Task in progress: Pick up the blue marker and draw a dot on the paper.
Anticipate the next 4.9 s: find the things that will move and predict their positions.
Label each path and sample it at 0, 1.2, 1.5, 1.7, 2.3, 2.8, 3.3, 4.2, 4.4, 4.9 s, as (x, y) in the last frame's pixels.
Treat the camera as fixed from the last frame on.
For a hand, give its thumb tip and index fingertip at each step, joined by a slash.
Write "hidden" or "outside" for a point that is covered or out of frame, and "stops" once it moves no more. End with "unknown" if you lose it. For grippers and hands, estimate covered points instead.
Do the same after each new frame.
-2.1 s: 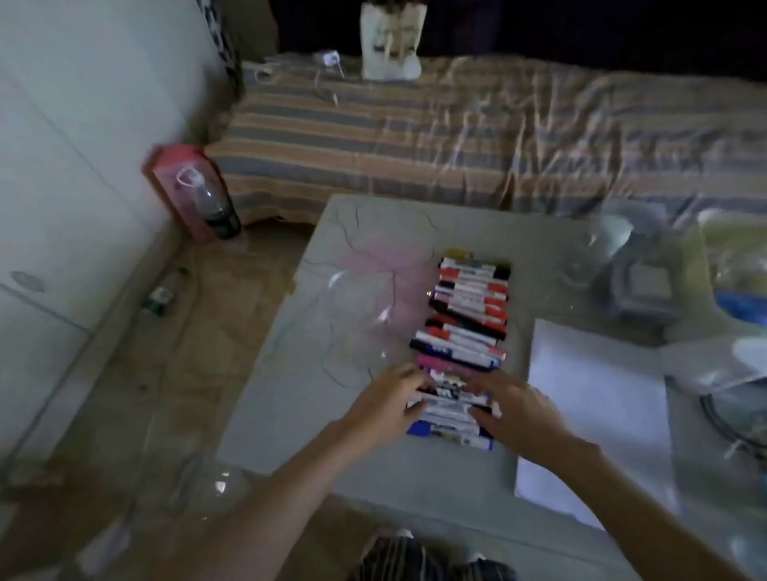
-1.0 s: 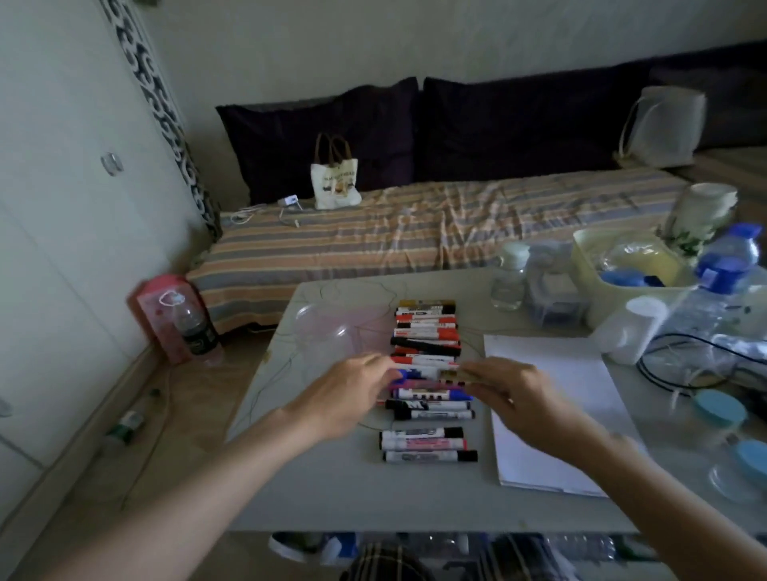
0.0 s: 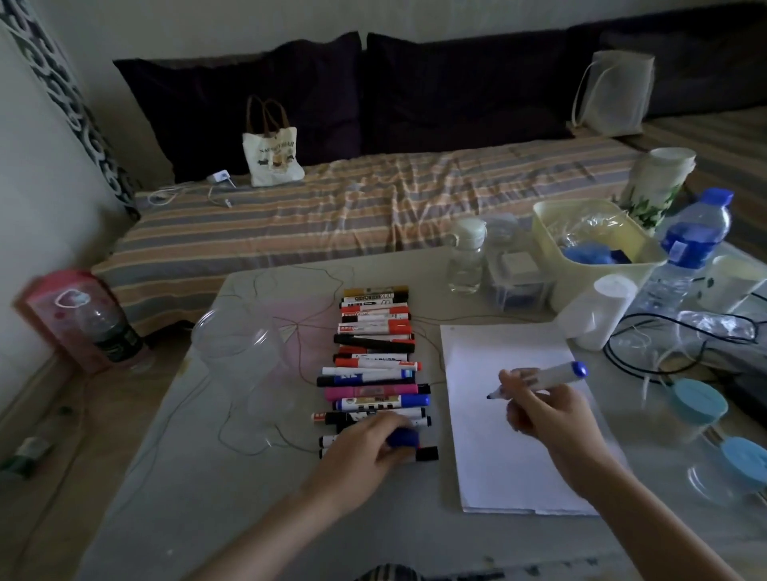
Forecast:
blue marker: (542, 380) (489, 311) (487, 310) (486, 309) (484, 313) (486, 313) (489, 313) (490, 357) (481, 364) (441, 383)
blue marker cap: (404, 438) (435, 351) (436, 349) (437, 351) (436, 348) (436, 350) (437, 350) (407, 366) (400, 376) (379, 395)
left hand: (413, 446)/(418, 426) (447, 353)/(446, 342) (449, 348)/(449, 336) (449, 350)/(448, 339) (449, 346)/(449, 335) (449, 348)/(448, 336) (449, 349)/(448, 337) (418, 372)/(421, 356) (412, 384)/(414, 363) (396, 400)/(396, 378)
right hand: (503, 373)/(499, 388) (458, 316)/(466, 334) (457, 318)/(463, 333) (457, 317)/(462, 332) (455, 320)/(462, 333) (456, 321)/(462, 335) (459, 323)/(467, 336) (456, 350)/(451, 362) (446, 360)/(441, 371) (400, 382)/(404, 403)

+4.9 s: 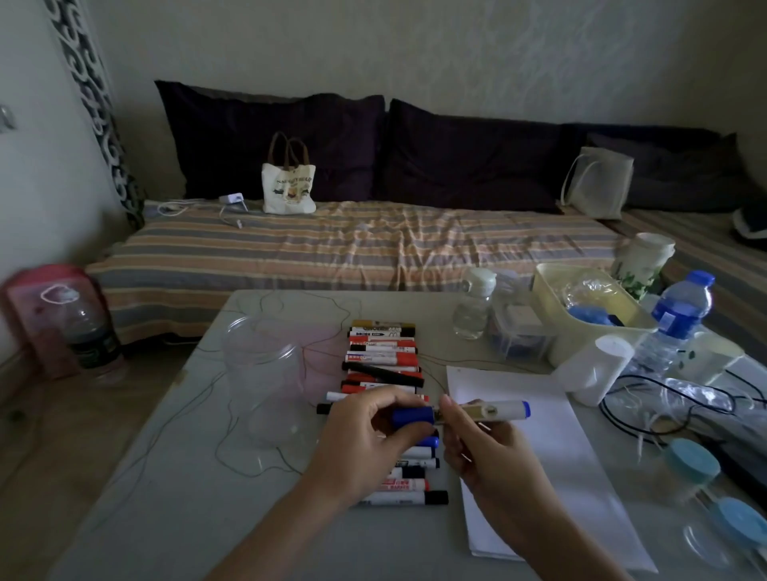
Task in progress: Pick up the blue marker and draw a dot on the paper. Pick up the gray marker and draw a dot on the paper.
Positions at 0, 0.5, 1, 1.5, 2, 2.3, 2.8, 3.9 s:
blue marker: (470, 412) (424, 432) (513, 393) (516, 386) (525, 384) stops
blue marker cap: (412, 417) (381, 421) (491, 388) (496, 382) stops
gray-white marker with black ends: (398, 498) (398, 498) (398, 498) (424, 475) (498, 405) (498, 405) (490, 388) (541, 374)
left hand: (430, 423)/(431, 401) (397, 432)/(403, 409) (421, 514)/(415, 471) (446, 478)/(444, 466) (456, 394)/(457, 381) (476, 392)/(479, 389) (470, 365)/(480, 370) (454, 382)/(456, 371)
right hand: (440, 403)/(439, 426) (442, 421)/(436, 441) (515, 397)/(516, 396) (518, 389)/(524, 373) (504, 415)/(497, 423) (507, 415)/(497, 422) (489, 395)/(486, 399) (508, 355)/(496, 366)

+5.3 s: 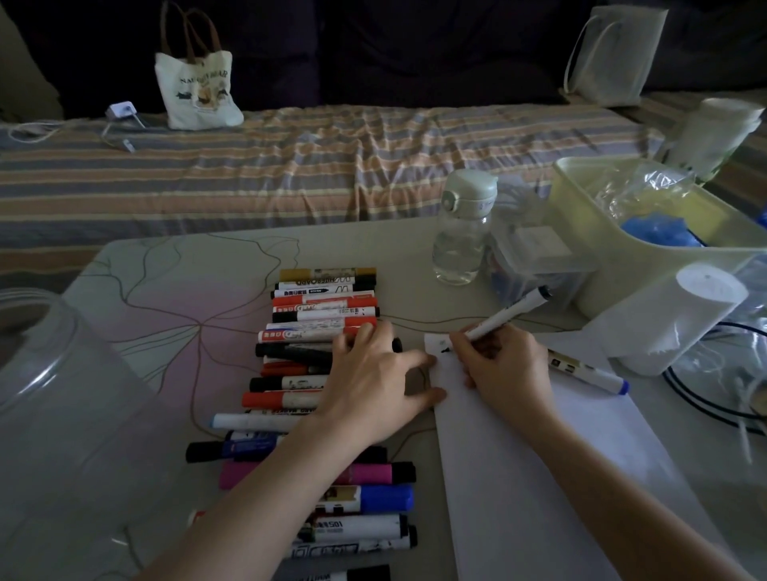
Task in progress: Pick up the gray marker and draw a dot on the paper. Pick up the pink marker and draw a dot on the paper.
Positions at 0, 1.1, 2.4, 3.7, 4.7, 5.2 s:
gray-white marker with black ends: (505, 315) (508, 314) (537, 424) (274, 350) (74, 442) (74, 442)
left hand: (448, 385)/(434, 347) (448, 384)/(434, 345) (404, 448)/(399, 404) (99, 325)/(37, 327) outside outside
right hand: (456, 331)/(460, 345) (458, 332)/(464, 349) (494, 445)/(477, 464) (215, 485)/(229, 443) outside outside

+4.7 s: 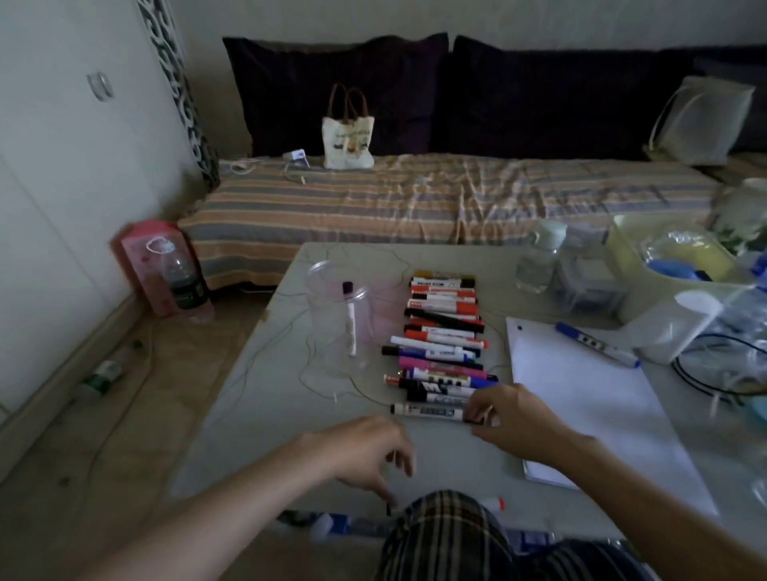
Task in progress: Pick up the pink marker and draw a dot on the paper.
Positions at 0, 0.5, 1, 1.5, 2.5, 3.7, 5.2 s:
pink marker with red end: (482, 506) (461, 474) (508, 374) (507, 355) (553, 369) (567, 308) (564, 312)
left hand: (406, 497)/(413, 469) (414, 448)/(417, 440) (469, 375)/(480, 376) (484, 341)/(492, 338) (530, 340)/(540, 336) (515, 350)/(518, 339) (519, 350)/(525, 332)
right hand: (471, 423)/(463, 415) (453, 487)/(439, 456) (485, 383)/(488, 382) (522, 360)/(509, 371) (552, 356)/(527, 376) (533, 312)/(533, 325) (531, 319)/(533, 324)

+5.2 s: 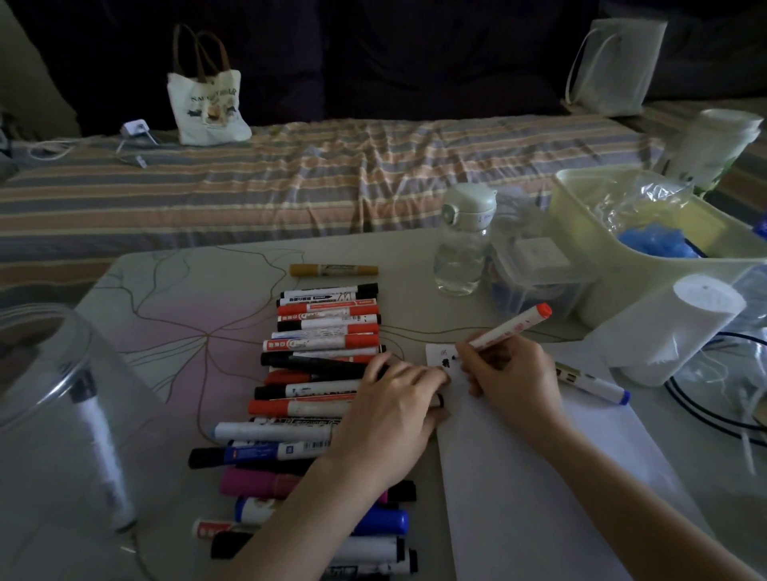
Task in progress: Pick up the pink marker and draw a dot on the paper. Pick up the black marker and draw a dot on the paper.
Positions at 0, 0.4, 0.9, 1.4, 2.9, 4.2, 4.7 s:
pink marker with red end: (509, 328) (506, 327) (586, 343) (712, 549) (567, 354) (579, 363) (579, 363)
black marker with printed white barrel: outside outside outside outside outside (356, 517) (474, 470)
black marker cap: outside outside outside outside outside hidden (408, 431)
left hand: (448, 404)/(455, 370) (447, 404)/(448, 379) (411, 358)/(408, 350) (430, 443)/(450, 420) (423, 452)/(441, 441) (289, 572)/(268, 478) (412, 443)/(417, 426)
right hand: (462, 343)/(466, 350) (462, 346)/(466, 354) (552, 308)/(509, 328) (619, 481)/(583, 489) (592, 358)/(590, 355) (353, 563)/(360, 559) (516, 484)/(478, 474)

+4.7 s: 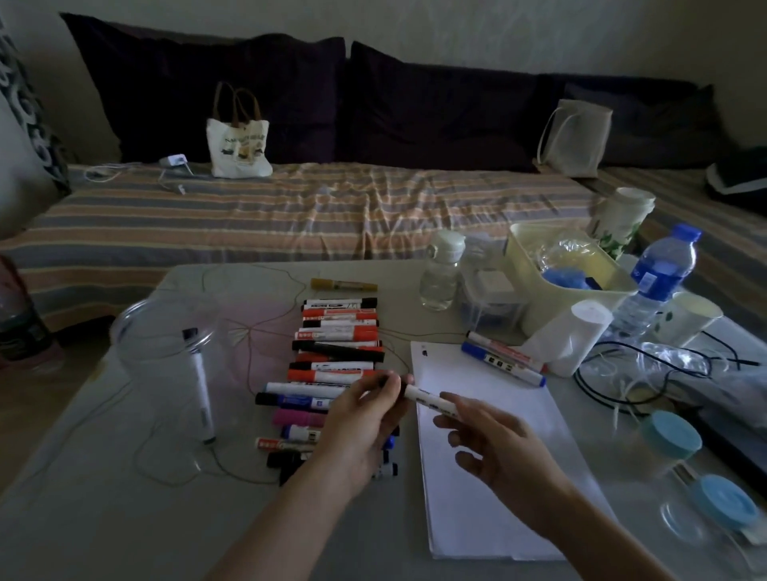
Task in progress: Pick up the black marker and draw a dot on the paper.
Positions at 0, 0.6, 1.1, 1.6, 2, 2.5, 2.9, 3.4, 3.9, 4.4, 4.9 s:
black marker with printed white barrel: (435, 403) (464, 416) (489, 387) (479, 327) (467, 332) (467, 329) (468, 329) (467, 331) (467, 330) (483, 326) (501, 374)
black marker cap: (397, 386) (438, 385) (412, 367) hidden hidden hidden hidden hidden hidden hidden (416, 368)
left hand: (400, 382)/(403, 377) (436, 376)/(442, 371) (427, 368)/(426, 360) (418, 371)/(435, 365) (410, 371)/(427, 368) (434, 388)/(439, 365) (437, 394)/(439, 365) (437, 395)/(439, 365) (439, 395)/(440, 366) (405, 375)/(424, 361) (415, 363)/(410, 362)
right hand: (457, 402)/(437, 401) (452, 400)/(438, 422) (492, 379)/(475, 355) (450, 333)/(448, 343) (437, 341)/(439, 356) (438, 340)/(439, 348) (441, 340)/(442, 352) (439, 341)/(441, 351) (440, 341)/(440, 349) (450, 327)/(449, 336) (471, 363)/(458, 375)

